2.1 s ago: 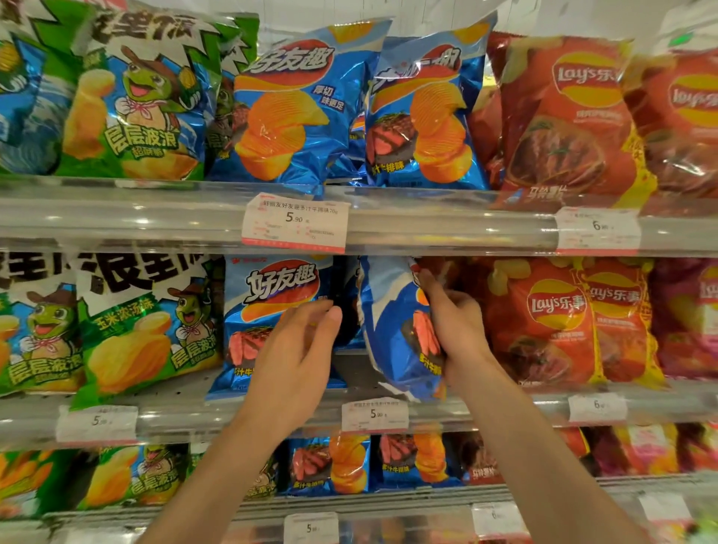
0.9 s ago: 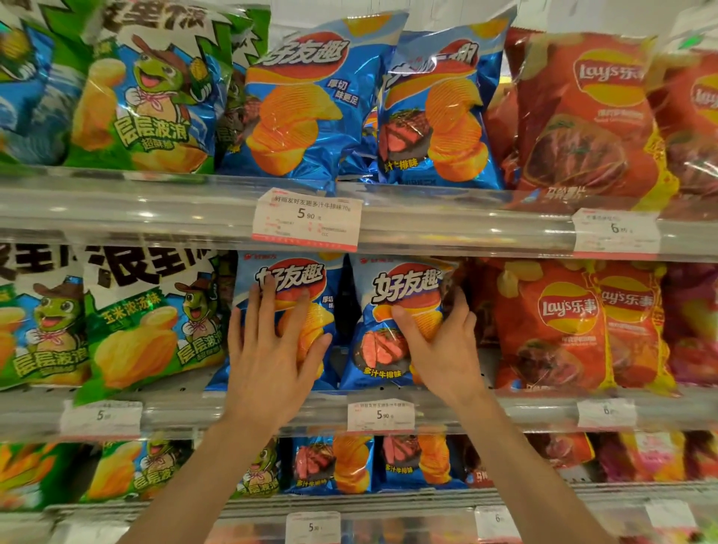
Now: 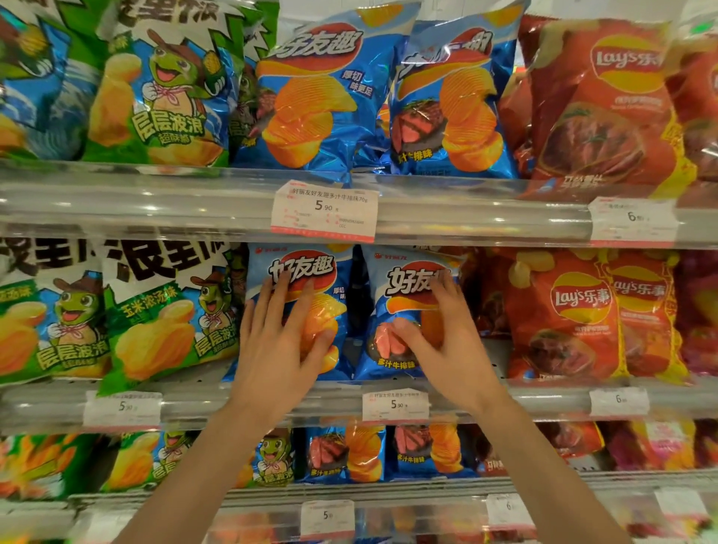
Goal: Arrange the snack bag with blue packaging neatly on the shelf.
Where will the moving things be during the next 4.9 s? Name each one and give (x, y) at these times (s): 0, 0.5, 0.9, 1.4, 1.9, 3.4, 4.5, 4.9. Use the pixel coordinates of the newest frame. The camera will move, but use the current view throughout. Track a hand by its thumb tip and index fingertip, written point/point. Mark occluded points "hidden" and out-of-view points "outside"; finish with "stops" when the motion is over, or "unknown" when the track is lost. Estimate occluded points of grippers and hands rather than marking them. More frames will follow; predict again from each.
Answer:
blue chip bag: (409, 314) (414, 313) (414, 313) (407, 311) (422, 317) (435, 314) stops
left hand: (328, 328)/(309, 286) (305, 366)/(306, 346) (394, 330)/(378, 303) (411, 254)/(374, 265) (418, 259)/(399, 267) (433, 292)/(412, 251) (344, 394)/(348, 374) (239, 378)/(252, 357)
right hand: (399, 318)/(429, 274) (478, 397)/(472, 389) (494, 342)/(490, 334) (430, 277)/(436, 281) (456, 277)/(450, 279) (454, 300)/(473, 256) (503, 427)/(496, 414) (412, 422)/(410, 406)

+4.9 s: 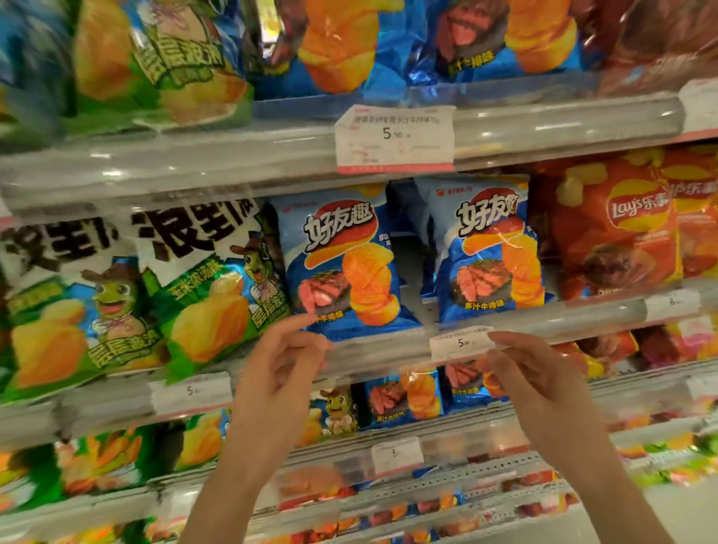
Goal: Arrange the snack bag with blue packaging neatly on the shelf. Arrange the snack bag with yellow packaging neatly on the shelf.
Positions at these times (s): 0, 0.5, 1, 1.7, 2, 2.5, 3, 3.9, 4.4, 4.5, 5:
blue chip bag: (342, 264) (344, 266) (357, 266) (361, 266) stops
green and white turtle snack bag: (213, 283) (213, 283) (213, 283) (213, 283) (213, 283) (213, 283) (213, 283) (212, 280) (243, 279) (243, 281) (234, 284)
left hand: (320, 341)/(323, 319) (331, 265)/(301, 231) (331, 225)/(301, 230) (344, 238)/(316, 201) (350, 239)/(319, 204) (329, 297)/(309, 256) (236, 376)/(236, 351) (196, 297)/(139, 244) (203, 228)/(185, 224) (201, 225)/(189, 222) (165, 240)/(140, 211)
right hand: (493, 355)/(487, 341) (359, 234)/(386, 226) (375, 225)/(393, 224) (377, 226)/(390, 191) (386, 230)/(398, 193) (396, 280)/(419, 236) (396, 392)/(392, 375) (225, 263)/(241, 251) (232, 226)/(267, 227) (235, 228)/(270, 229) (243, 245)/(286, 200)

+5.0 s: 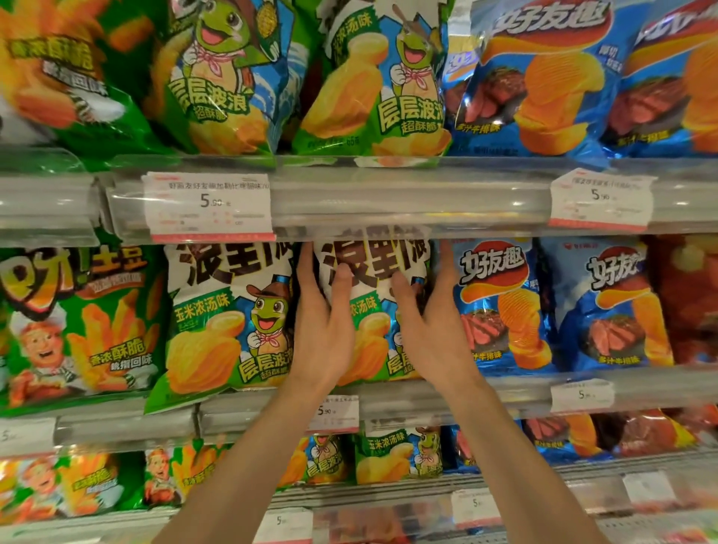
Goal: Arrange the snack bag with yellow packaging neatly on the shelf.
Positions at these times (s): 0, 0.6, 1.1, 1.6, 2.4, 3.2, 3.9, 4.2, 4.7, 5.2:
green and white turtle snack bag: (228, 320) (228, 320) (228, 320) (228, 320) (238, 314) (228, 318) (250, 317) (249, 315) (244, 314) (243, 316)
left hand: (341, 263)/(306, 233) (350, 257)/(326, 226) (338, 358)/(322, 320) (288, 410)/(291, 382) (217, 307)/(166, 254) (197, 287)/(159, 231) (206, 271)/(193, 249) (207, 271)/(181, 245) (236, 299)/(197, 248) (224, 314)/(192, 258)
right hand: (398, 275)/(435, 237) (400, 273)/(417, 236) (469, 370)/(459, 339) (440, 421)/(432, 403) (244, 284)/(268, 280) (239, 276)/(268, 269) (256, 264)/(297, 269) (253, 268)/(300, 264) (257, 278)/(299, 235) (264, 298)/(303, 254)

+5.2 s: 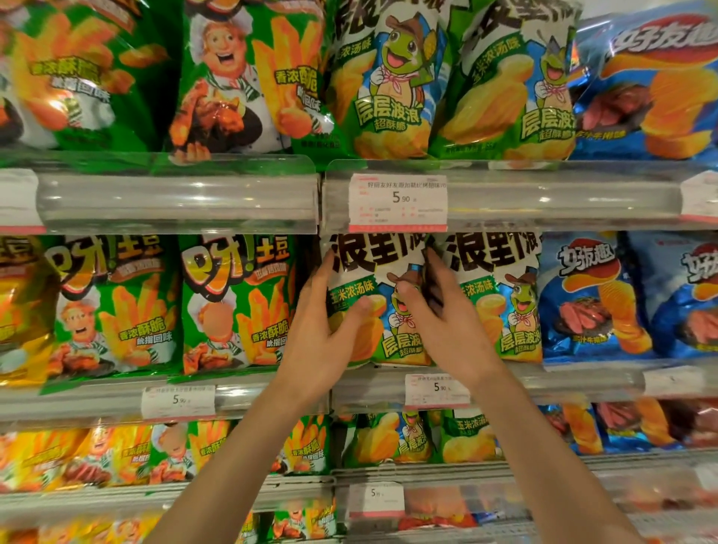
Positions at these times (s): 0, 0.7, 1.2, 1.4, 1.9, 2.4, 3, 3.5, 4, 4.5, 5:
left hand: (369, 296)/(335, 248) (227, 398)/(238, 382) (171, 350)/(178, 337) (199, 314)/(173, 280) (207, 271)/(212, 264) (205, 277)/(177, 235) (217, 275)/(204, 234) (196, 308)/(182, 257) (146, 386)/(147, 363) (42, 373)/(57, 354) (3, 314)/outside
right hand: (401, 283)/(424, 246) (385, 427)/(380, 414) (322, 363)/(313, 351) (281, 322)/(298, 293) (261, 266)/(298, 257) (264, 268)/(302, 239) (260, 274)/(285, 233) (263, 292)/(283, 252) (309, 379)/(317, 361) (221, 390)/(236, 368) (98, 308)/(144, 281)

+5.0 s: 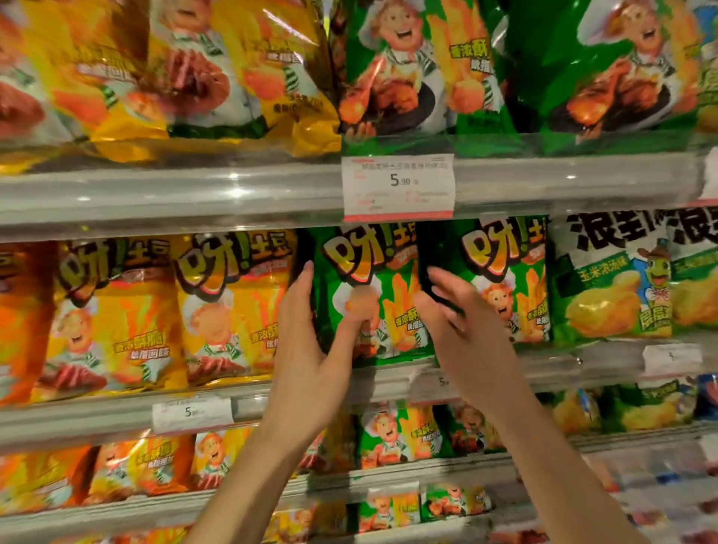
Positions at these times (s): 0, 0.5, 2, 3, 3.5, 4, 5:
yellow chef potato stick bag: (232, 308) (232, 308) (232, 308) (232, 308) (232, 308) (233, 306) (263, 307)
left hand: (361, 302)/(319, 255) (342, 252)/(325, 248) (351, 269)/(328, 226) (286, 384)/(294, 357) (231, 402)/(244, 383) (181, 336)/(154, 282) (215, 272)/(178, 240)
right hand: (417, 294)/(423, 267) (403, 242)/(412, 247) (406, 284)/(411, 271) (418, 395)/(410, 389) (402, 403)/(393, 391) (276, 329)/(265, 314) (293, 308)/(280, 273)

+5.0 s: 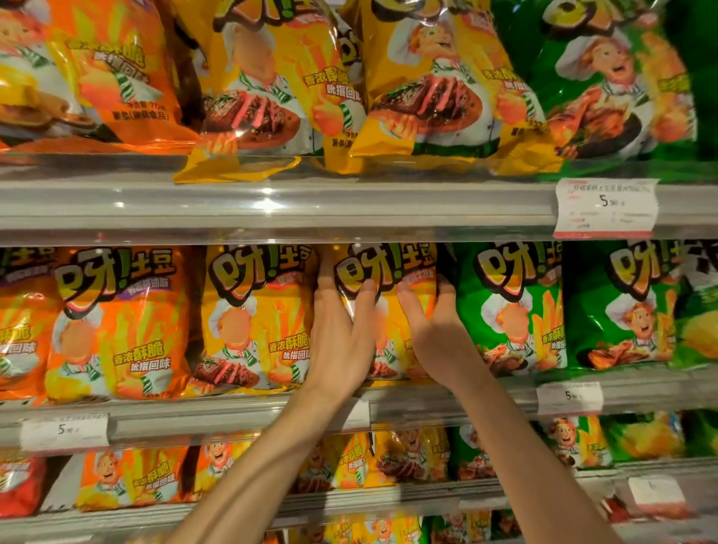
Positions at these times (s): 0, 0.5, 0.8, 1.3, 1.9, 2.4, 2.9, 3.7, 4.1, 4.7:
left hand: (369, 279)/(326, 247) (366, 277)/(338, 242) (372, 278)/(347, 242) (377, 305)/(350, 259) (282, 392)/(291, 366) (213, 395)/(222, 373) (210, 343)/(195, 304) (240, 288)/(218, 274) (241, 288)/(222, 245) (237, 286)/(210, 248)
right hand: (412, 317)/(406, 282) (414, 293)/(403, 283) (421, 303)/(408, 286) (400, 316)/(413, 273) (428, 405)/(424, 388) (406, 429)/(399, 416) (344, 373)/(340, 361) (288, 297)/(296, 274) (285, 289)/(316, 255) (276, 293)/(311, 250)

